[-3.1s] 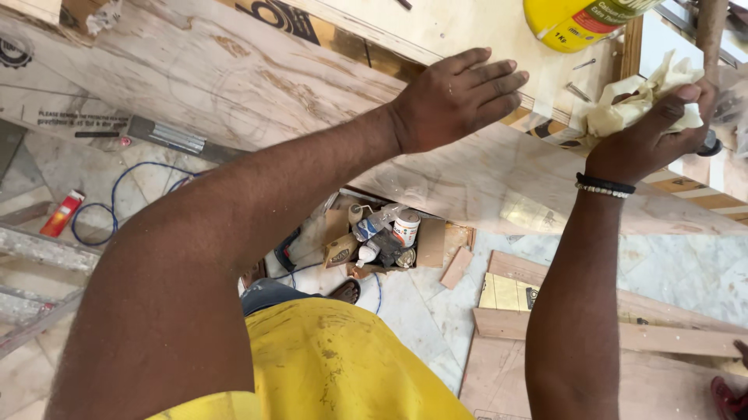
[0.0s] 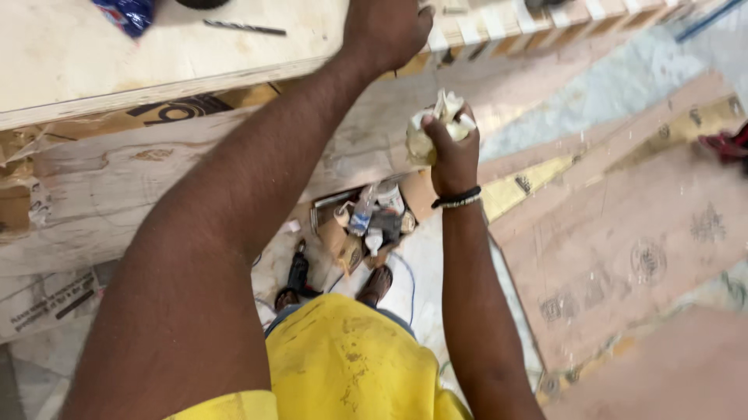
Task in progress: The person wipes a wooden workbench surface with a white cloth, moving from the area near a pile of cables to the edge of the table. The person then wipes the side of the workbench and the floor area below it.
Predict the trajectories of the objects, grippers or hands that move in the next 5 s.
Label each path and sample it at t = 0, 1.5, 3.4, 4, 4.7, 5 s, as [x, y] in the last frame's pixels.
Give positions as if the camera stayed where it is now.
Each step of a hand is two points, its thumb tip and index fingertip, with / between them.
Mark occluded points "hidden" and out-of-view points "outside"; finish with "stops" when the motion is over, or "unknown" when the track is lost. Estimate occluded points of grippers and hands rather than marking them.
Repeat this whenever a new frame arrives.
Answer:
crumpled wad of white masking tape: [435, 128] [493, 247] hidden outside [520, 232] [405, 279]
left hand: [439, 4]/[417, 4] [414, 34]/[389, 37] [400, 8]/[377, 1] [377, 40]/[358, 33] [375, 51]/[353, 42] [380, 52]/[357, 42]
right hand: [427, 116]/[437, 100] [481, 211]/[473, 195] [656, 269]/[683, 227] outside [499, 244]/[498, 203] [394, 274]/[392, 255]

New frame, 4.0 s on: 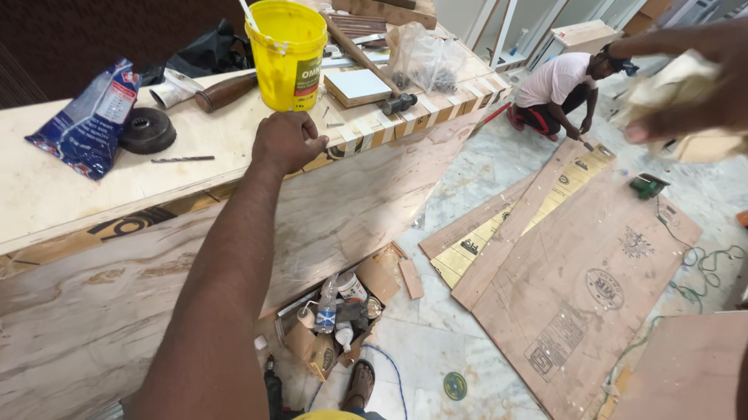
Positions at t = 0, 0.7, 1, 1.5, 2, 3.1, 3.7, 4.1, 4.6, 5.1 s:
crumpled wad of white masking tape: [672, 99] [472, 270] [390, 344] [379, 345] [379, 324] [468, 135] [452, 104] [453, 111] [451, 111] [459, 115]
left hand: [326, 144]/[311, 142] [326, 152]/[308, 149] [330, 152]/[311, 148] [335, 151]/[318, 147] [342, 138]/[325, 140] [342, 146]/[319, 140] [347, 127]/[319, 125] [328, 117]/[316, 118] [360, 145]/[333, 114] [375, 153]/[345, 118]
right hand: [631, 91]/[646, 21] [457, 283]/[449, 250] [378, 340]/[374, 323] [366, 341]/[363, 325] [375, 313]/[373, 296] [472, 100]/[469, 104] [447, 82]/[451, 91] [449, 88]/[452, 95] [447, 91]/[452, 98] [461, 100]/[465, 106]

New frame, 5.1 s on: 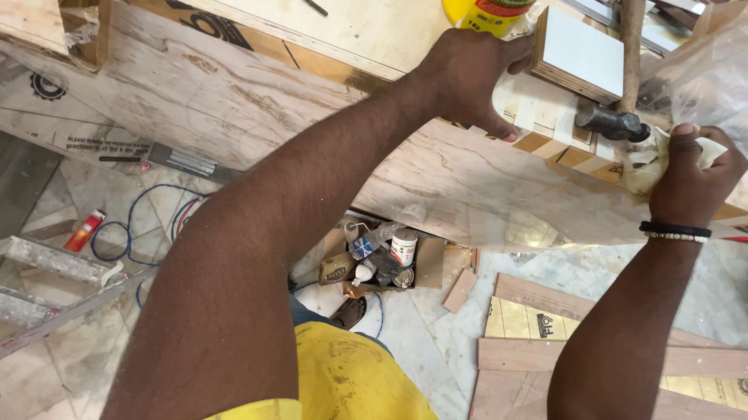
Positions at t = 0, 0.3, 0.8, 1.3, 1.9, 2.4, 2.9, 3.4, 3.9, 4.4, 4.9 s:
crumpled wad of white masking tape: [657, 161] [666, 177] [468, 194] [469, 167] [451, 198] [403, 267] [444, 254] [435, 255] [463, 225] [484, 205] [492, 192]
left hand: [507, 137]/[507, 69] [508, 135]/[491, 85] [516, 74]/[507, 66] [507, 93]/[487, 94] [498, 123]/[517, 69] [496, 119]/[510, 69] [504, 132]/[522, 72] [528, 126]/[551, 63] [553, 91]/[558, 70] [563, 59]/[558, 50] [538, 69]/[530, 67]
right hand: [680, 146]/[677, 156] [710, 152]/[708, 151] [488, 169]/[477, 154] [489, 118]/[465, 123] [463, 161]/[450, 171] [400, 251]/[398, 245] [456, 228]/[445, 215] [444, 221]/[434, 216] [485, 194]/[471, 186] [522, 169]/[514, 158] [557, 154]/[502, 146]

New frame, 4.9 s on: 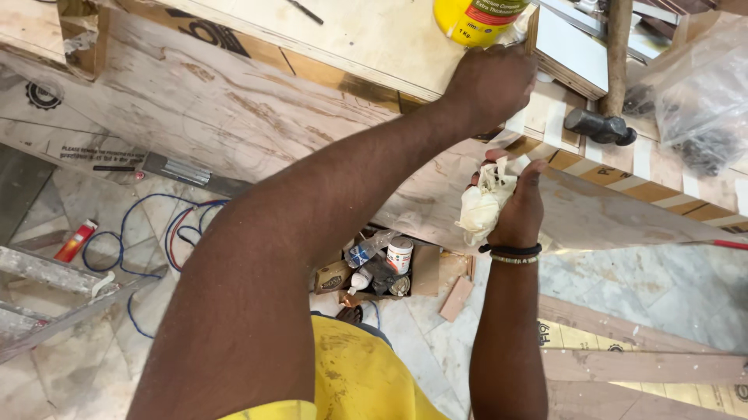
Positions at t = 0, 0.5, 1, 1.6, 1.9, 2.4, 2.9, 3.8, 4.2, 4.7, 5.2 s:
crumpled wad of white masking tape: [485, 202] [483, 198] [501, 196] [523, 194] [530, 219] [477, 243] [448, 260] [491, 271] [488, 263] [494, 219] [502, 195]
left hand: [528, 82]/[520, 80] [532, 82]/[522, 76] [540, 138]/[525, 132] [527, 151]/[519, 99] [538, 152]/[538, 114] [537, 148]/[524, 105] [523, 143]/[504, 100] [528, 174]/[548, 97] [550, 163]/[537, 113] [522, 100]/[509, 96] [533, 166]/[531, 135]
right hand: [547, 165]/[494, 157] [538, 158]/[485, 157] [568, 153]/[524, 143] [557, 136]/[534, 147] [565, 165]/[542, 189] [504, 206]/[487, 210] [457, 243]/[460, 239] [502, 238]/[487, 231] [511, 226]/[488, 218] [536, 167]/[493, 171] [521, 146]/[511, 138]

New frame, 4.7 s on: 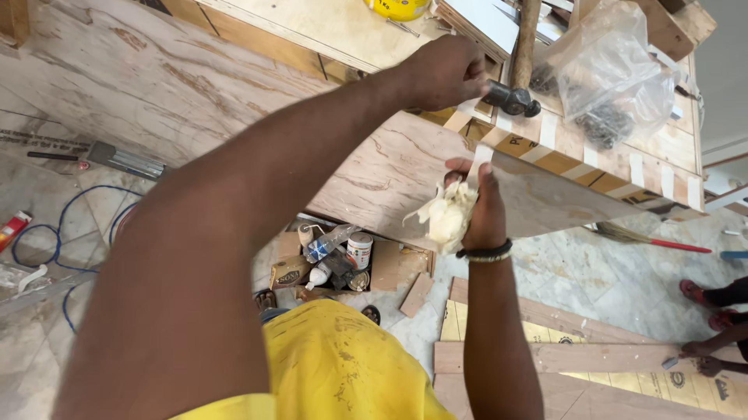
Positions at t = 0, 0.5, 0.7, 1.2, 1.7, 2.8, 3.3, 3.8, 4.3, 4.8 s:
crumpled wad of white masking tape: [449, 213] [460, 191] [458, 200] [508, 247] [695, 176] [662, 156] [676, 159] [703, 180] [703, 182] [696, 173]
wooden-handled hammer: [522, 58] [522, 58] [522, 58] [522, 58] [522, 58] [494, 64] [479, 51] [461, 51] stops
left hand: [484, 94]/[472, 89] [489, 163]/[490, 130] [495, 132]/[513, 73] [487, 141]/[485, 99] [483, 137]/[478, 96] [461, 90]/[445, 62] [439, 58]/[420, 45] [525, 154]/[539, 96] [502, 151]/[535, 88] [508, 76]/[504, 81]
right hand: [493, 164]/[452, 164] [481, 142]/[473, 134] [483, 145]/[474, 150] [521, 234]/[513, 226] [740, 170]/[721, 159] [691, 146]/[666, 150] [701, 152]/[684, 157] [738, 167]/[711, 164] [729, 170]/[701, 169] [732, 159]/[702, 157]

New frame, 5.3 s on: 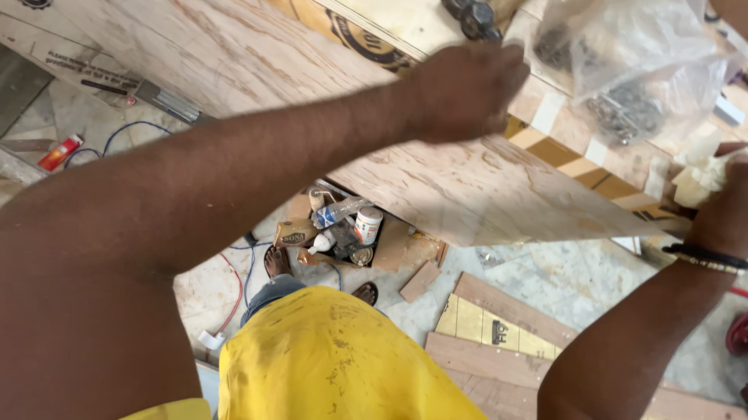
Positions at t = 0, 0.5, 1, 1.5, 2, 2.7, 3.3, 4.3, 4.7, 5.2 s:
crumpled wad of white masking tape: [702, 177] [709, 191] [643, 301] [475, 296] [726, 182] [680, 194] [507, 279] [427, 236] [412, 278] [451, 273]
clear plastic bag of screws: [625, 70] [625, 70] [625, 70] [625, 70] [625, 70] [625, 70] [625, 70] [625, 70] [543, 73] [541, 46]
left hand: [502, 116]/[505, 82] [430, 186]/[435, 169] [391, 296]/[390, 294] [502, 271]/[499, 253] [510, 158]/[532, 99] [525, 173]/[539, 110] [547, 146]/[535, 138] [476, 205]/[484, 174] [504, 214]/[568, 132] [501, 172]/[518, 115]
right hand: [734, 174]/[714, 166] [728, 205]/[714, 195] [622, 272]/[629, 244] [488, 280]/[484, 252] [738, 182]/[718, 182] [723, 176]/[703, 169] [528, 274]/[531, 264] [450, 199]/[447, 182] [422, 246]/[411, 252] [467, 247]/[467, 207]

